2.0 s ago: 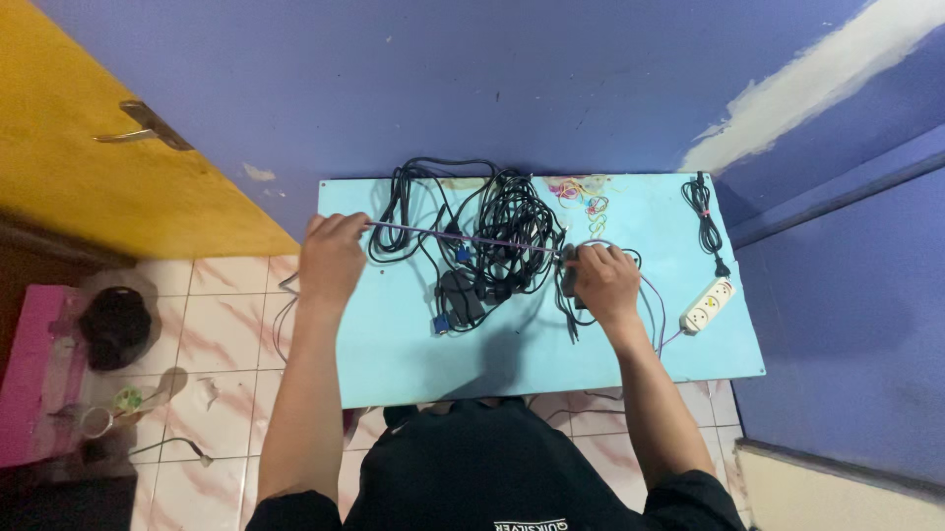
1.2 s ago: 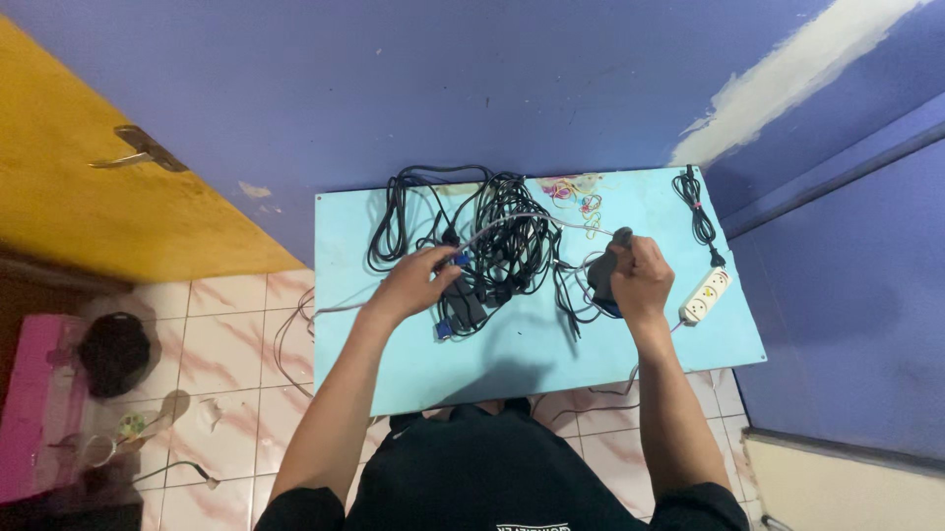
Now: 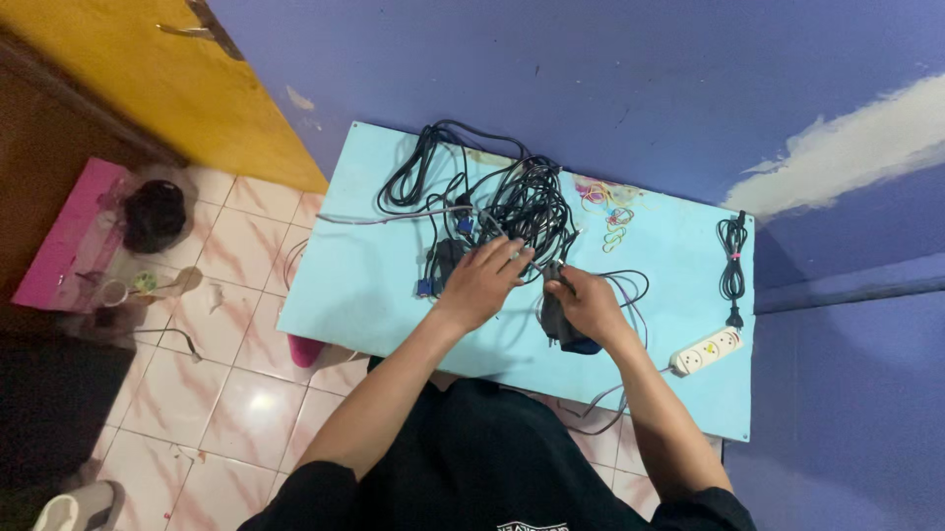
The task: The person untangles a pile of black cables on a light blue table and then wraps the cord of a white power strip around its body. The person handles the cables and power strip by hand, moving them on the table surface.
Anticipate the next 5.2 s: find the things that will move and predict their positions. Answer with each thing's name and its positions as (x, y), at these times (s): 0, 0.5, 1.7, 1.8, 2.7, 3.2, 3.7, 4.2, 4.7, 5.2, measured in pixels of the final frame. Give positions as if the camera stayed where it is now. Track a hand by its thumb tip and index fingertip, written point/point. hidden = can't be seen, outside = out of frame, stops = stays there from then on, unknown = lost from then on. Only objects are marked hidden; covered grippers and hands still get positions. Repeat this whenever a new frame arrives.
dark gray cloth: (564, 316) (588, 304) (614, 291) (614, 290) (505, 269) (559, 284) (493, 286) (493, 330) (504, 262) (440, 231)
left hand: (512, 281)/(524, 250) (420, 240)/(428, 237) (479, 229)/(496, 223) (455, 226)/(471, 220) (488, 273)/(497, 244) (445, 206)/(456, 214) (425, 205)/(431, 216) (365, 172)/(374, 165) (386, 207)/(373, 192) (385, 200)/(366, 189)
right hand: (548, 284)/(558, 285) (591, 287)/(597, 290) (622, 276)/(624, 278) (620, 276)/(627, 279) (495, 273)/(514, 264) (593, 287)/(593, 278) (506, 277)/(537, 271) (480, 302)/(491, 305) (528, 252)/(548, 253) (476, 233)/(478, 204)

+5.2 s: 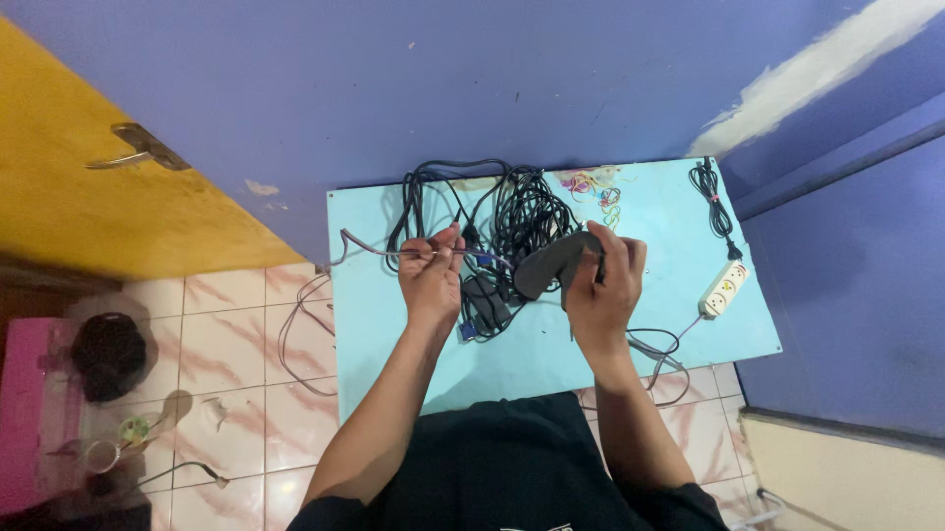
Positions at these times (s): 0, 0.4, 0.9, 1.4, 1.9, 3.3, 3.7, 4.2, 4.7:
dark gray cloth: (554, 263) (491, 270) (516, 294) (639, 271) (619, 283) (598, 284) (632, 278) (645, 265) (622, 268)
left hand: (447, 249)/(426, 245) (467, 268)/(448, 250) (413, 253)/(391, 239) (339, 246)/(323, 242) (585, 268)/(594, 257) (503, 253)/(513, 251) (383, 231)/(391, 231) (373, 250)/(352, 204) (547, 252)/(560, 244)
right hand: (589, 253)/(588, 227) (502, 249)/(512, 229) (527, 284)/(530, 282) (656, 256)/(657, 258) (625, 267)/(639, 267) (617, 267)/(618, 270) (657, 268)/(655, 267) (670, 247)/(672, 257) (650, 248)/(649, 254)

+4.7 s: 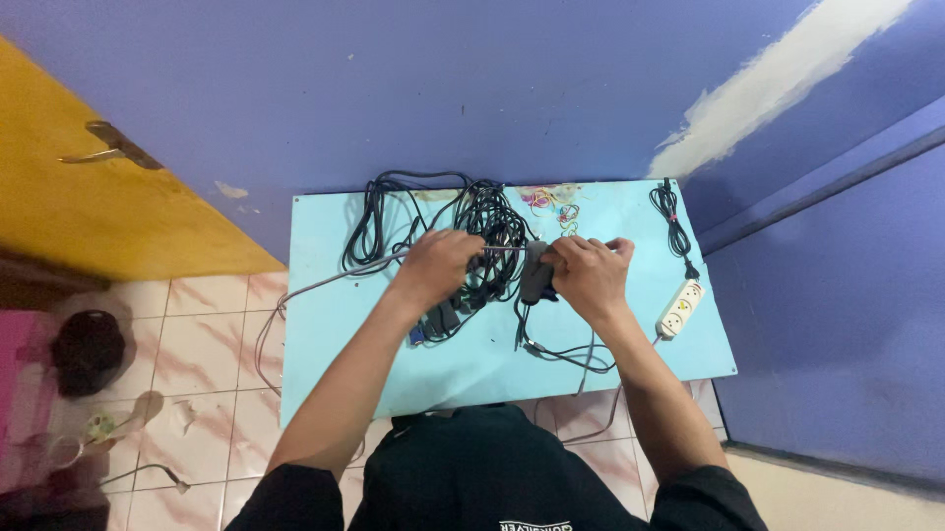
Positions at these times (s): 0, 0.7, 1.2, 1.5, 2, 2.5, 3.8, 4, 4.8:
white power strip with purple cord: (681, 308) (681, 308) (662, 296) (658, 301) (667, 298) (659, 302) (601, 306) (605, 307) hidden
dark gray cloth: (536, 273) (576, 283) (476, 264) (483, 277) (545, 268) (554, 269) (564, 337) (555, 328) (601, 273)
left hand: (462, 254)/(477, 248) (237, 250)/(244, 246) (441, 253)/(449, 228) (394, 247)/(408, 245) (287, 234)/(300, 233) (354, 254)/(333, 227) (408, 239)/(413, 239) (383, 231)/(388, 235) (453, 248)/(434, 237)
right hand: (563, 254)/(560, 260) (595, 268)/(597, 273) (494, 250)/(501, 257) (508, 258)/(509, 268) (566, 255)/(565, 258) (566, 246)/(573, 253) (560, 313)/(557, 294) (555, 301)/(555, 302) (618, 247)/(618, 245)

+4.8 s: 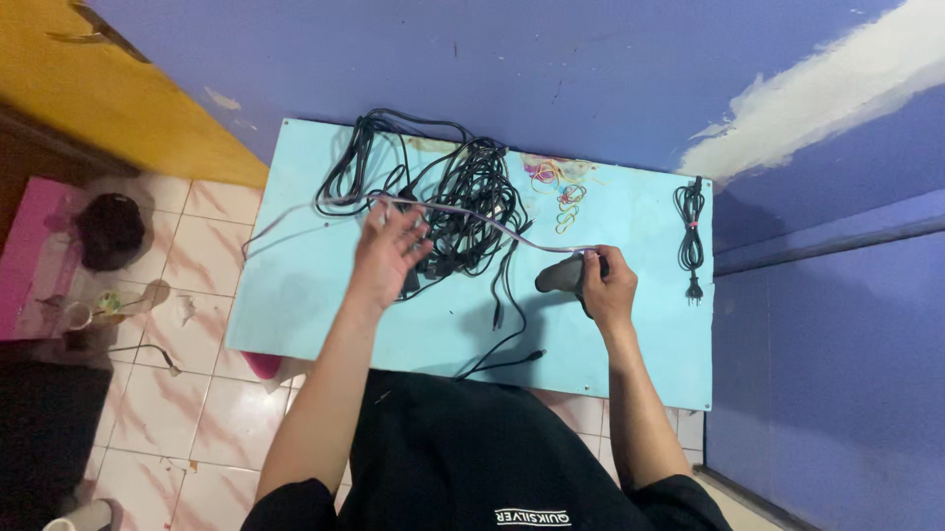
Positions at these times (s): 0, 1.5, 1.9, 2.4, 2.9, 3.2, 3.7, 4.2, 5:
white power strip with purple cord: hidden (568, 258) (557, 219) (378, 137) (269, 27) (401, 112) (552, 255) (589, 279) (480, 352)
dark gray cloth: (564, 277) (532, 361) (574, 321) (417, 282) (364, 286) (481, 279) (501, 274) stops
left hand: (392, 216)/(385, 199) (542, 282)/(547, 287) (524, 260)/(529, 259) (407, 226)/(388, 202) (295, 159)/(267, 127) (355, 184)/(353, 171) (459, 287)/(476, 273) (460, 290)/(462, 281) (446, 305)/(464, 303)
right hand: (590, 252)/(592, 250) (540, 341)/(555, 328) (604, 321)/(610, 327) (416, 275)/(441, 250) (371, 298)/(385, 274) (481, 288)/(502, 272) (522, 251)/(540, 242) (562, 289)/(580, 254) (467, 357)/(477, 314)

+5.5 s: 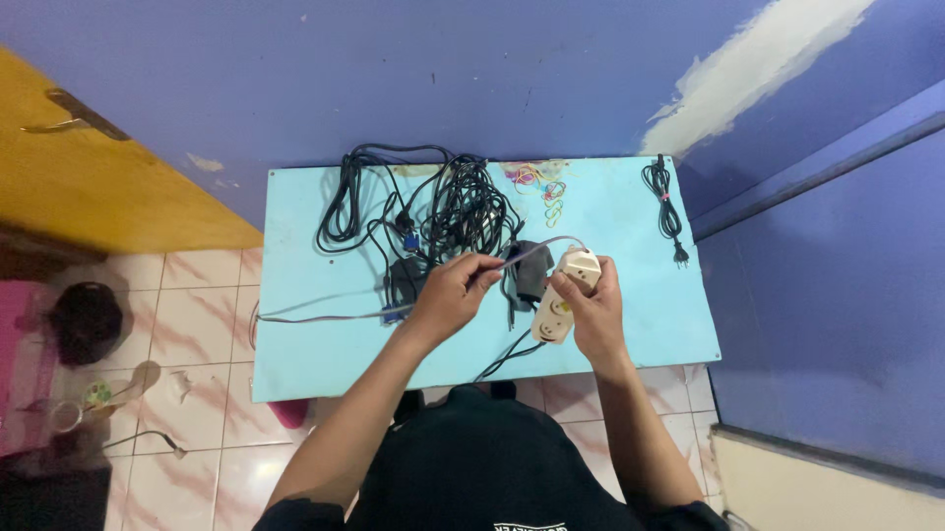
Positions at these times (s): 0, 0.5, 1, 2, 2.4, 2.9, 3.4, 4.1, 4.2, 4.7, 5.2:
white power strip with purple cord: (565, 295) (585, 274) (575, 274) (565, 288) (588, 284) (599, 266) (569, 256) (630, 256) (636, 258) (610, 285) (552, 298)
left hand: (497, 277)/(500, 264) (538, 284)/(535, 276) (508, 298)/(513, 293) (542, 263)/(549, 258) (564, 276)/(575, 267) (566, 316)/(545, 261) (534, 303)/(530, 258) (505, 300)/(507, 303) (518, 286)/(519, 280) (558, 244)/(573, 227) (543, 258)/(551, 234)
right hand: (557, 275)/(573, 263) (593, 256)/(606, 241) (575, 246)/(599, 239) (540, 279)/(573, 251) (588, 259)/(601, 237) (637, 235)/(641, 223) (540, 288)/(562, 241) (587, 262)/(622, 234) (595, 264)/(640, 234) (576, 288)/(625, 262) (549, 277)/(555, 248)

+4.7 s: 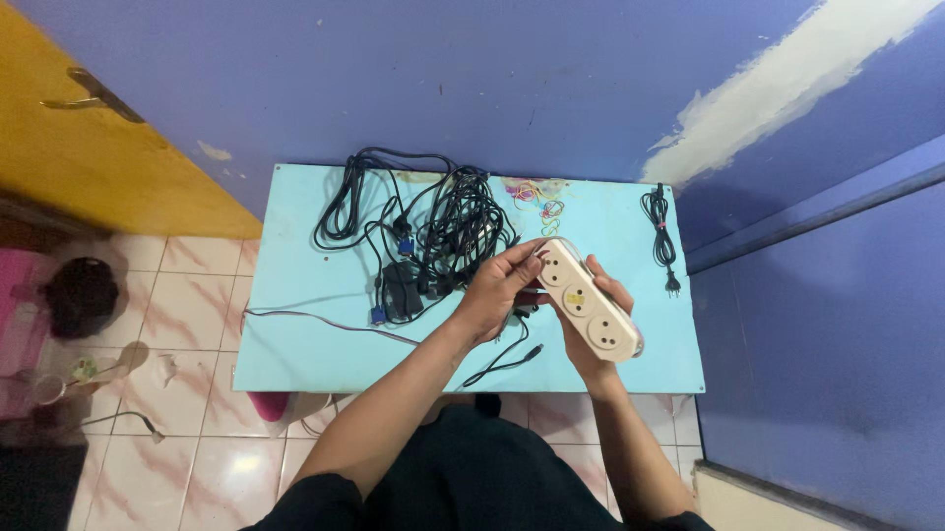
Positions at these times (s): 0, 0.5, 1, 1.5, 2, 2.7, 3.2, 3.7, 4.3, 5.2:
white power strip with purple cord: (585, 299) (527, 309) (519, 293) (553, 283) (590, 264) (620, 242) (548, 218) (439, 165) (473, 207) (485, 252)
left hand: (536, 255)/(554, 240) (520, 268)/(530, 245) (485, 271)/(494, 255) (504, 285)/(503, 282) (528, 294)/(534, 277) (593, 267)/(587, 227) (537, 244)/(541, 240) (445, 193)/(459, 196) (472, 230)/(480, 239) (436, 227)/(455, 237)
right hand: (553, 300)/(601, 278) (526, 287)/(535, 259) (536, 277)/(551, 261) (574, 272)/(589, 266) (611, 243)/(635, 237) (628, 225)/(639, 205) (594, 237)/(588, 198) (510, 311)/(503, 310) (550, 252)/(560, 256) (498, 279)/(515, 257)

